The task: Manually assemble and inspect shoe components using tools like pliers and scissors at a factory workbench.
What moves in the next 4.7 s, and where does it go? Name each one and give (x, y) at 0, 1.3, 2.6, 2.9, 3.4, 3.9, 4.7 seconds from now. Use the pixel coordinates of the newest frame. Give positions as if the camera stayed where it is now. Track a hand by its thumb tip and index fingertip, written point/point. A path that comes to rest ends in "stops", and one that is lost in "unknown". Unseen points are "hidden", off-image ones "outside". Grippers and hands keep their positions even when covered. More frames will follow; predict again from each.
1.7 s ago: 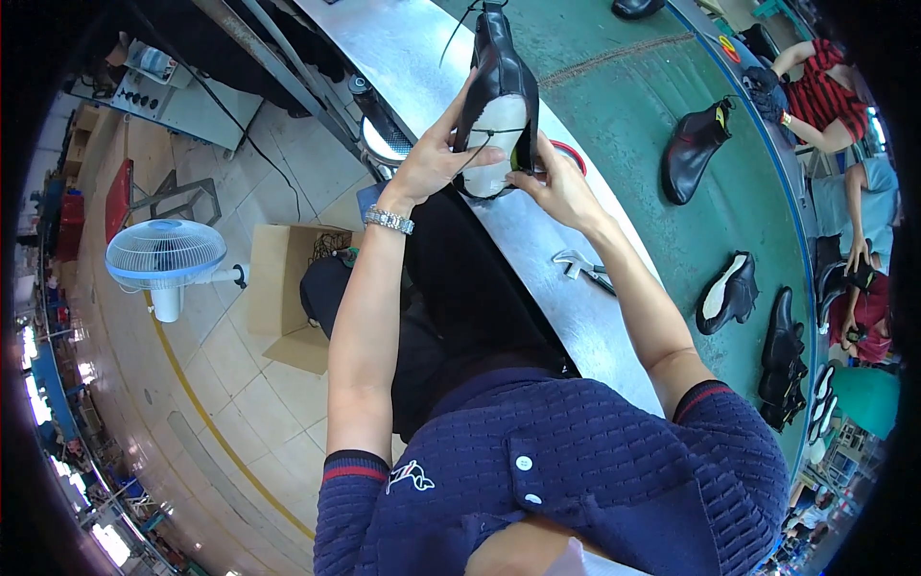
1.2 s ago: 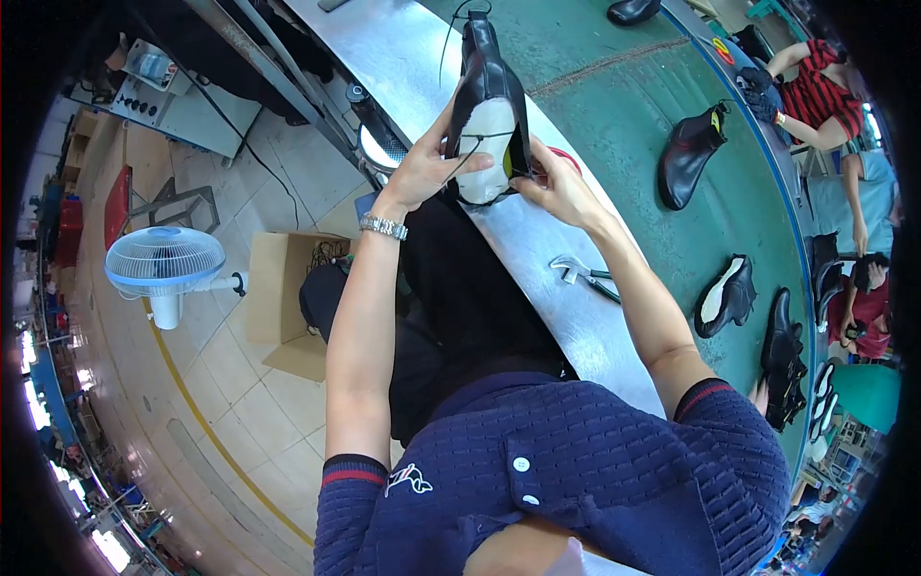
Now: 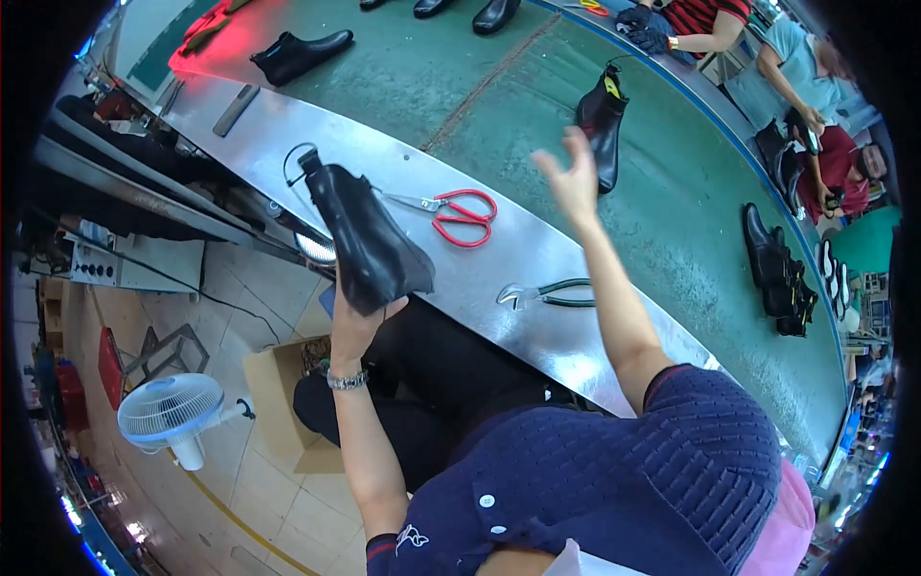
black ankle boot with white insole: (367, 242) (361, 231) (398, 261) (378, 221) (390, 226) (414, 249) (409, 244)
black ankle boot with yellow last: (602, 127) (628, 175) (644, 185) stops
left hand: (397, 304)/(352, 249) (387, 285)/(364, 258) (404, 266)/(394, 249) (426, 282)/(379, 233) (423, 297)/(365, 220) (443, 316)/(390, 237) (416, 270)/(390, 237)
right hand: (527, 164)/(559, 131) (634, 162)/(664, 166) (452, 275)/(440, 245) (431, 284)/(424, 217) (442, 283)/(424, 216) (465, 297)/(437, 209) (427, 264)/(410, 233)

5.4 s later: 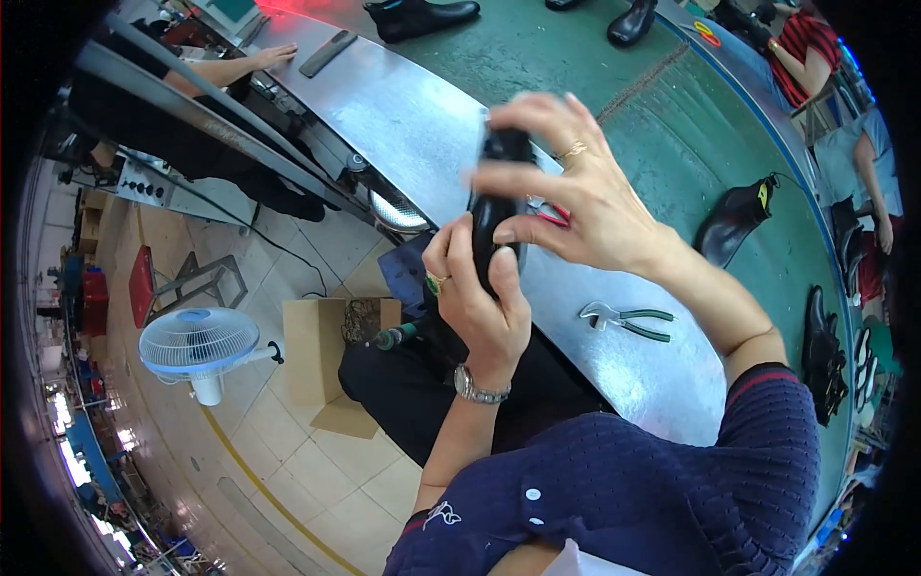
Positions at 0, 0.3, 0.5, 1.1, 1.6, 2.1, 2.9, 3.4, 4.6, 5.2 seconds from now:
black ankle boot with white insole: (499, 209) (506, 205) (556, 206) (545, 178) (499, 220) (504, 210) (468, 205) (372, 411) (404, 384) (408, 391)
green-handled lasting pliers: (623, 320) (623, 320) (623, 320) (623, 320) (623, 320) (623, 320) (623, 320) (610, 313) (387, 347) (395, 353)
left hand: (504, 252)/(465, 217) (543, 252)/(437, 195) (572, 212)/(501, 156) (548, 176)/(497, 135) (492, 182)/(477, 154) (493, 176)/(478, 164) (508, 302)/(425, 187) (326, 441)/(354, 400) (356, 345)/(352, 323) (362, 350)/(355, 328)
right hand: (508, 238)/(490, 194) (543, 234)/(529, 183) (592, 226)/(578, 195) (562, 207)/(587, 177) (522, 268)/(513, 196) (510, 279)/(546, 224) (521, 277)/(505, 205) (599, 322)/(595, 283) (390, 364)/(384, 322) (420, 373)/(389, 327)

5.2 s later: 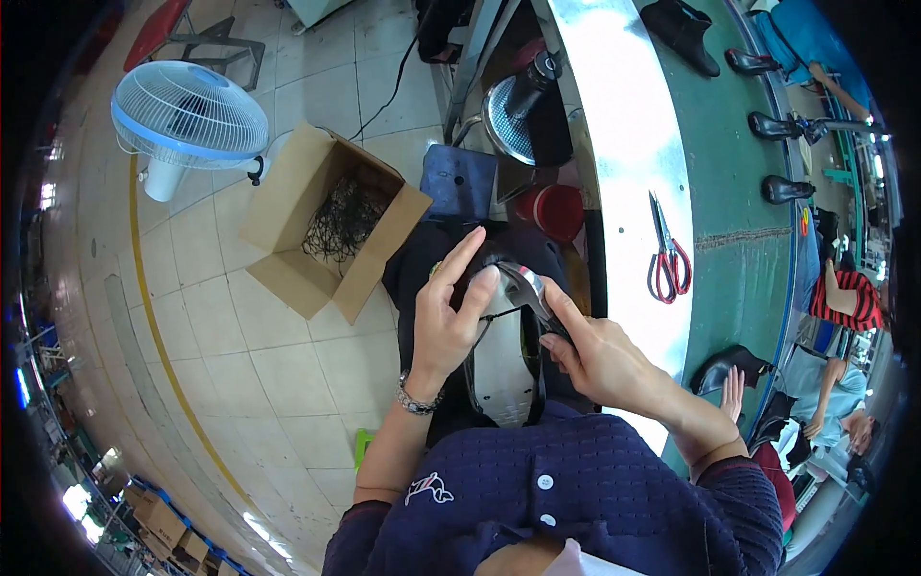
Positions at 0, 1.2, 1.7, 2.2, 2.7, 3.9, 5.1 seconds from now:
black ankle boot with white insole: (504, 346) (488, 341) (487, 338) (476, 329) (496, 342) (500, 346) (549, 229)
green-handled lasting pliers: (543, 310) (504, 271) (626, 295) (629, 319) (629, 319) (629, 319) (609, 238)
red-handled scissors: (666, 256) (666, 256) (666, 256) (660, 254) (567, 412) (679, 280) (685, 279)
left hand: (483, 272)/(480, 238) (468, 265)/(468, 232) (449, 313)/(432, 265) (445, 358)/(452, 341) (479, 313)/(437, 268) (481, 342)/(480, 299) (558, 259)/(559, 189)
right hand: (549, 343)/(544, 275) (536, 302)/(512, 233) (611, 317)/(631, 276) (660, 276)/(672, 261) (580, 418)/(538, 416) (646, 301)/(659, 288) (616, 269)/(608, 219)

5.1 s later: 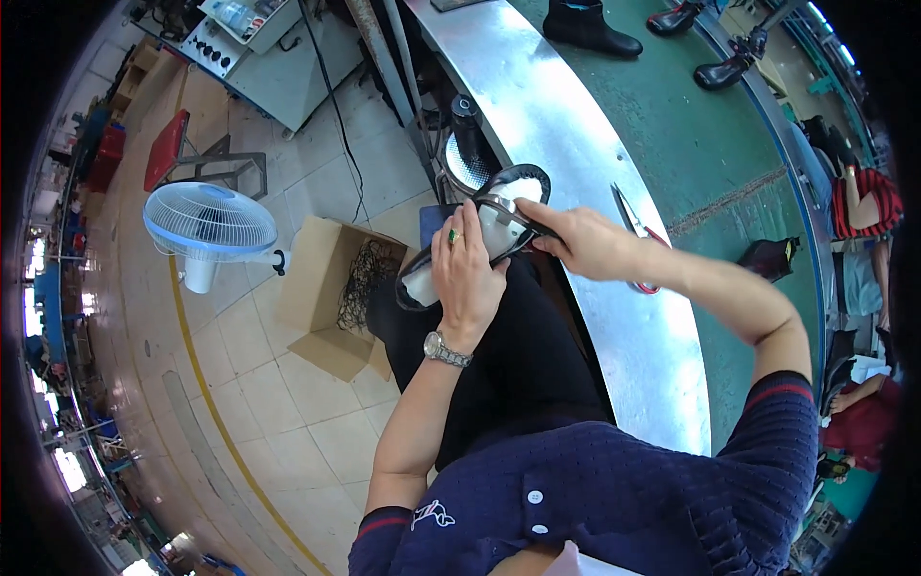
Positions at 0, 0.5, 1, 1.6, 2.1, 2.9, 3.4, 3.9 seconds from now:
green-handled lasting pliers: (527, 225) (517, 177) (554, 229) (540, 191) (531, 206) (532, 257) (514, 243) (494, 196)
left hand: (498, 261)/(462, 202) (500, 258)/(481, 213) (506, 243)/(475, 190) (520, 242)/(490, 200) (524, 243)/(493, 208) (474, 265)/(444, 222) (469, 267)/(459, 231) (468, 266)/(466, 236)
right hand: (542, 249)/(520, 209) (531, 221)/(508, 177) (554, 250)/(539, 206) (538, 202)/(521, 156) (538, 218)/(519, 170) (529, 278)/(509, 237) (542, 264)/(507, 216) (508, 242)/(473, 184)

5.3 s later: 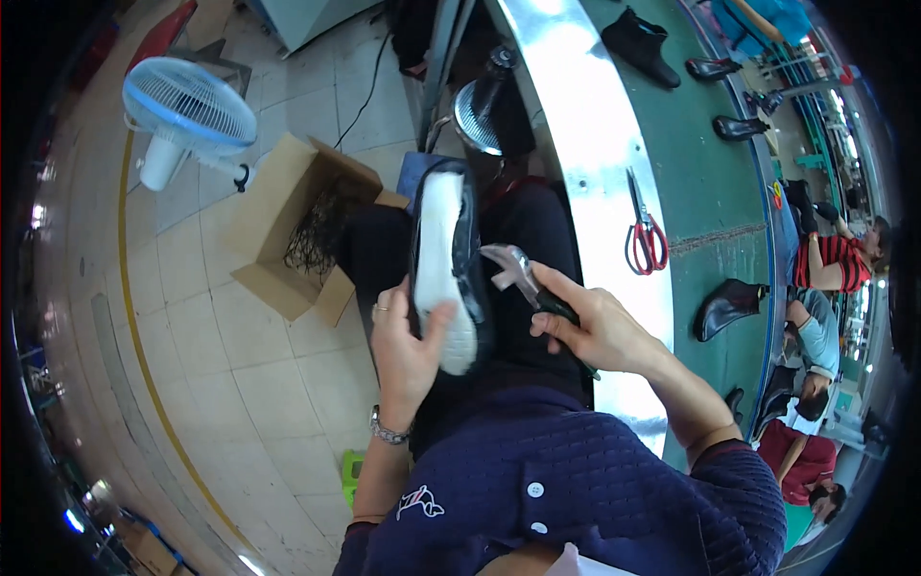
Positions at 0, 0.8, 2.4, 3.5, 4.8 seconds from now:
black ankle boot with white insole: (448, 266) (458, 270) (461, 270) (455, 267) (654, 208)
green-handled lasting pliers: (535, 291) (467, 308) (483, 331) (446, 301) (671, 344)
left hand: (446, 304)/(412, 273) (427, 250)/(436, 222) (409, 285)/(443, 259) (429, 322)/(433, 290) (623, 268)/(648, 147)
right hand: (543, 316)/(530, 261) (506, 326)/(461, 281) (536, 331)/(454, 328) (482, 310)/(419, 266) (660, 334)/(648, 325)

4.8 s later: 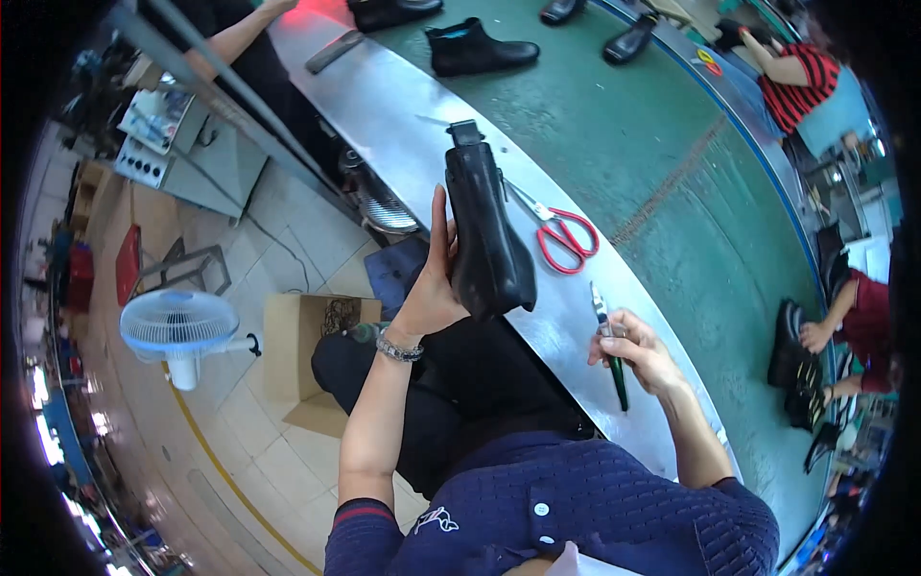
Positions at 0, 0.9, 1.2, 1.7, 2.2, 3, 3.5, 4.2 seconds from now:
black ankle boot with white insole: (486, 230) (521, 242) (513, 252) (514, 268) (491, 255) (511, 338) (461, 237) (681, 221)
green-handled lasting pliers: (609, 341) (601, 279) (583, 299) (586, 309) (556, 356) (615, 350) stops
left hand: (501, 302)/(428, 187) (552, 319)/(510, 185) (546, 321)/(493, 190) (532, 328)/(486, 206) (512, 323)/(446, 193) (506, 399)/(499, 360) (464, 266)/(413, 204) (483, 306)/(472, 275)
right hand: (605, 329)/(592, 324) (570, 300)/(624, 328) (551, 321)/(597, 351) (552, 319)/(611, 352) (534, 359)/(576, 381) (566, 333)/(557, 279) (501, 238)/(458, 237) (696, 201)/(687, 206)

